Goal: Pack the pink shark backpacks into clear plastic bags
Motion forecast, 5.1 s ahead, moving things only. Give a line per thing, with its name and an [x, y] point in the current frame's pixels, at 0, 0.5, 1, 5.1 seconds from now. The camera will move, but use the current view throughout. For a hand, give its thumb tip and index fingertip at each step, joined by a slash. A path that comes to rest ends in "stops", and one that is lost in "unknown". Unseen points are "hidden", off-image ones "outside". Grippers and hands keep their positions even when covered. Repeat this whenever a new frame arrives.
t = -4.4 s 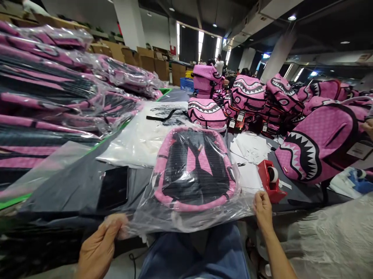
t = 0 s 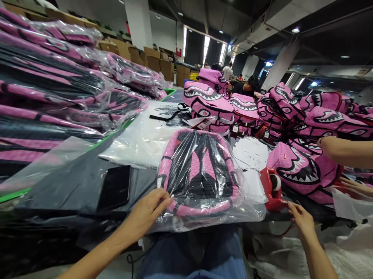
pink shark backpack wrapped in clear plastic: [199, 174] [207, 175] [204, 175] [113, 26]
pink shark backpack: [209, 101] [209, 101] [209, 101] [197, 183]
strip of clear tape: hidden [284, 198] [277, 201] hidden
left hand: [172, 198]/[166, 207] [172, 198]/[163, 206] [171, 203]/[166, 204] [168, 187]/[155, 174]

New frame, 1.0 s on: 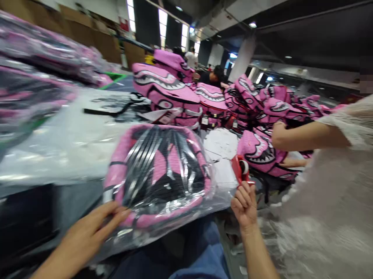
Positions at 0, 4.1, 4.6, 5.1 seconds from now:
pink shark backpack: [166, 85] [163, 184] [162, 175] [160, 169]
left hand: [130, 214]/[125, 216] [122, 197]/[101, 185] [100, 126]/[95, 130] [81, 143]/[82, 149]

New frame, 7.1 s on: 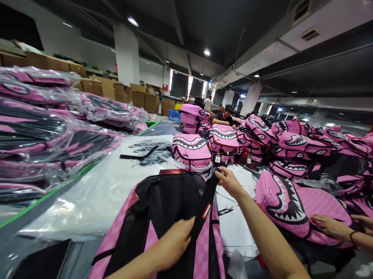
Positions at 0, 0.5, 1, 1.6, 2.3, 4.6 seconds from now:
pink shark backpack: [166, 229] [170, 226] [169, 240] [168, 255] [170, 237] [164, 234]
left hand: [197, 228]/[203, 232] [158, 220]/[154, 205] [159, 206]/[159, 192] [176, 198]/[170, 187] [186, 208]/[187, 195] outside/[174, 256]
right hand: [215, 171]/[215, 172] [182, 185]/[185, 173] [189, 202]/[188, 189] [187, 191]/[186, 186] [197, 188]/[199, 180] [167, 220]/[171, 203]

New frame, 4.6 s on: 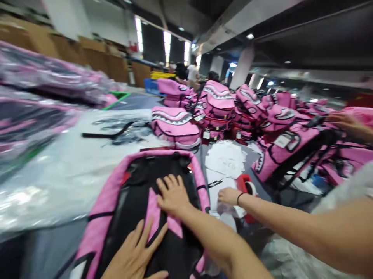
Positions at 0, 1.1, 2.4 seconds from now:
pink shark backpack: [152, 213] [169, 204] [153, 249]
clear plastic bag: hidden [88, 176] [77, 217]
left hand: [160, 271]/[164, 230] [164, 205]/[157, 182] outside
right hand: [152, 200]/[154, 184] [123, 157]/[123, 156] [95, 183]/[89, 186]

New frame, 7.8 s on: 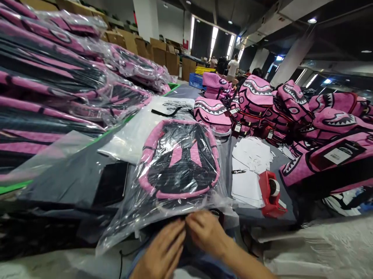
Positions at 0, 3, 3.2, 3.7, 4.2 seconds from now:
left hand: [167, 237]/[181, 223] [227, 236]/[219, 242] [222, 247]/[233, 251] [228, 174]/[227, 168] [216, 210]/[221, 200]
right hand: [195, 228]/[189, 224] [233, 275]/[231, 276] [236, 236]/[241, 224] [253, 182]/[244, 177] [238, 219]/[236, 224]

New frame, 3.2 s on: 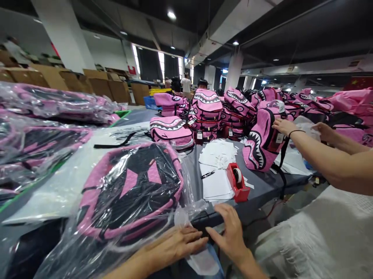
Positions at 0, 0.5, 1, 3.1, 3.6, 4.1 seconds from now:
pink shark backpack: [135, 188] [135, 188] [135, 188] [139, 180] stops
clear plastic bag: [128, 203] [133, 195] [132, 199] [140, 200] [141, 200] [131, 196]
left hand: [196, 247]/[208, 245] [193, 177]/[192, 173] [190, 217]/[193, 205] outside unknown
right hand: [206, 229]/[206, 215] [205, 175]/[200, 173] [211, 214]/[212, 221] [205, 199]/[213, 204] [214, 210]/[212, 207] [207, 182]/[206, 191]

